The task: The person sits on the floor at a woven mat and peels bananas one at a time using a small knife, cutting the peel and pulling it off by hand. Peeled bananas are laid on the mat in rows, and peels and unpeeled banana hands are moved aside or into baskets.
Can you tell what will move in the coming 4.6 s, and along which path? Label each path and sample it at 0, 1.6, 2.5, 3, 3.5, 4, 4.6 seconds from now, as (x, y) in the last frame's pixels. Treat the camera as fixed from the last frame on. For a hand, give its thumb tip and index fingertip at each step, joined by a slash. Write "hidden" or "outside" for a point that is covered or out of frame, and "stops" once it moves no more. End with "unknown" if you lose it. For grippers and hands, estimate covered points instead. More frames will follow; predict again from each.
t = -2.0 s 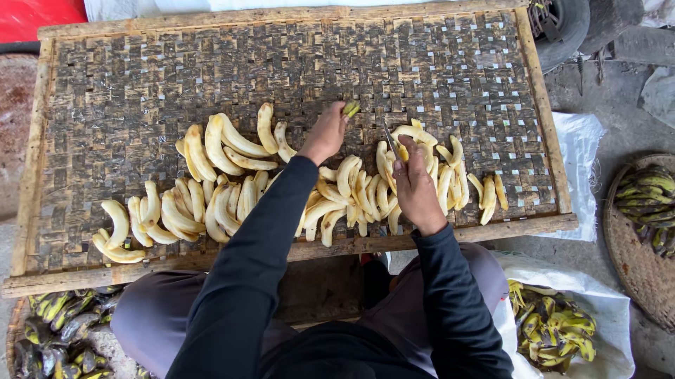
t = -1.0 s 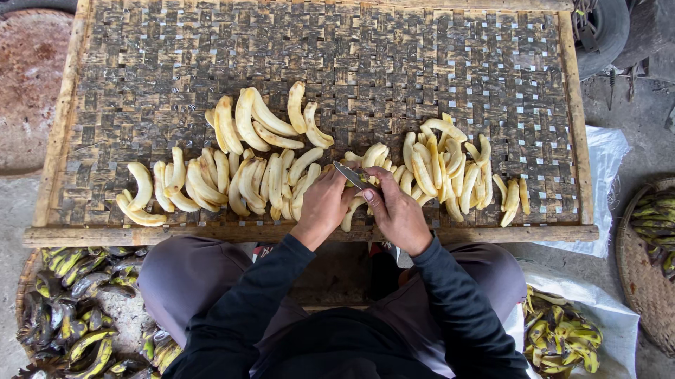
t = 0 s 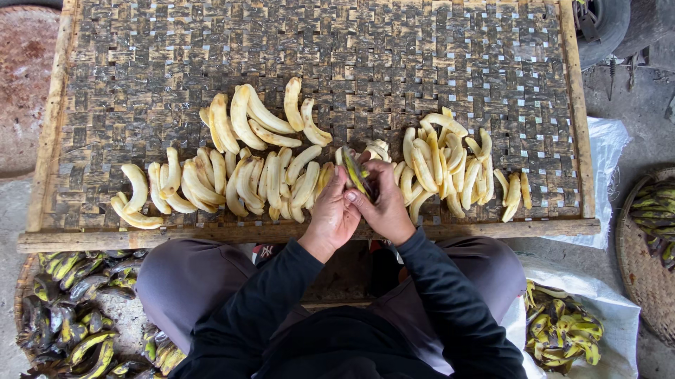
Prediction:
small knife: (351, 166) hidden hidden (337, 212) (332, 198) (342, 179) (410, 143)
green-yellow banana: (351, 176) (320, 180) (329, 179) (328, 176) (344, 191) (359, 202) (376, 183)
left hand: (338, 164)/(355, 152) (301, 154)/(315, 149) (308, 160)/(320, 151) (308, 158)/(320, 152) (324, 160)/(340, 160) (352, 173)/(360, 171) (364, 141)/(361, 135)

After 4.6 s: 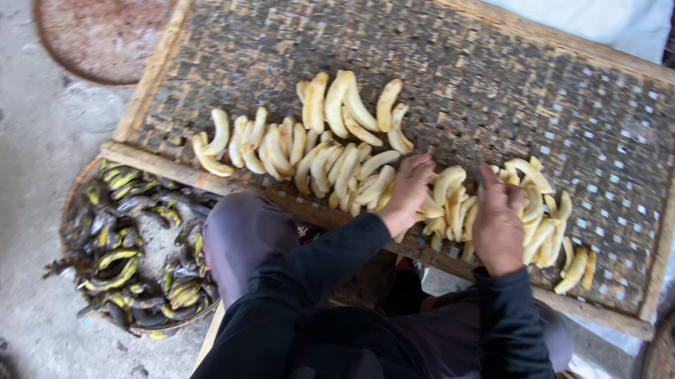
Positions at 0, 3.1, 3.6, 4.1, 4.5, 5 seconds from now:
bunch of dark unpeeled bananas: hidden (132, 174) (130, 172) (129, 189) (136, 226) (118, 226)
left hand: (431, 160)/(428, 154) (146, 153)/(163, 139) (137, 180)/(143, 155) (130, 201)/(144, 228) (132, 221)/(97, 230) (108, 221)/(69, 197)

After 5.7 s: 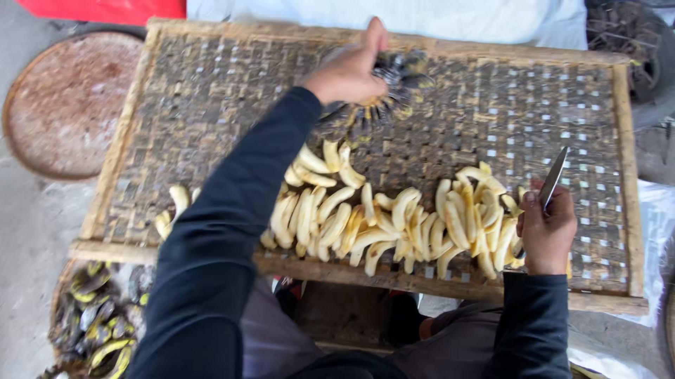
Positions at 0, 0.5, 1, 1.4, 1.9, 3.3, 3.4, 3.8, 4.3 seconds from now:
small knife: (553, 179) (549, 198) (538, 192) (521, 184) (522, 186) (369, 203) (369, 202) (391, 191) (455, 202)
bunch of dark unpeeled bananas: (374, 89) (413, 141) stops
dark-skinned banana: hidden (383, 122) (393, 118) (395, 118) (341, 107) (385, 200) (386, 200) (390, 205) (353, 188)
left hand: (385, 84)/(385, 42) (389, 160)/(411, 154) (386, 108)/(381, 97) (381, 115)/(385, 105) (353, 115)/(336, 107) (374, 219)/(367, 200) (377, 220)/(371, 206) (380, 215)/(375, 208) (362, 195)/(348, 167)
right hand: (528, 196)/(533, 188) (528, 214)/(536, 204) (515, 210)/(527, 196) (502, 202)/(517, 189) (501, 204)/(517, 191) (379, 217)/(401, 191) (377, 217)/(400, 192) (397, 207)/(407, 199) (468, 196)/(447, 205)

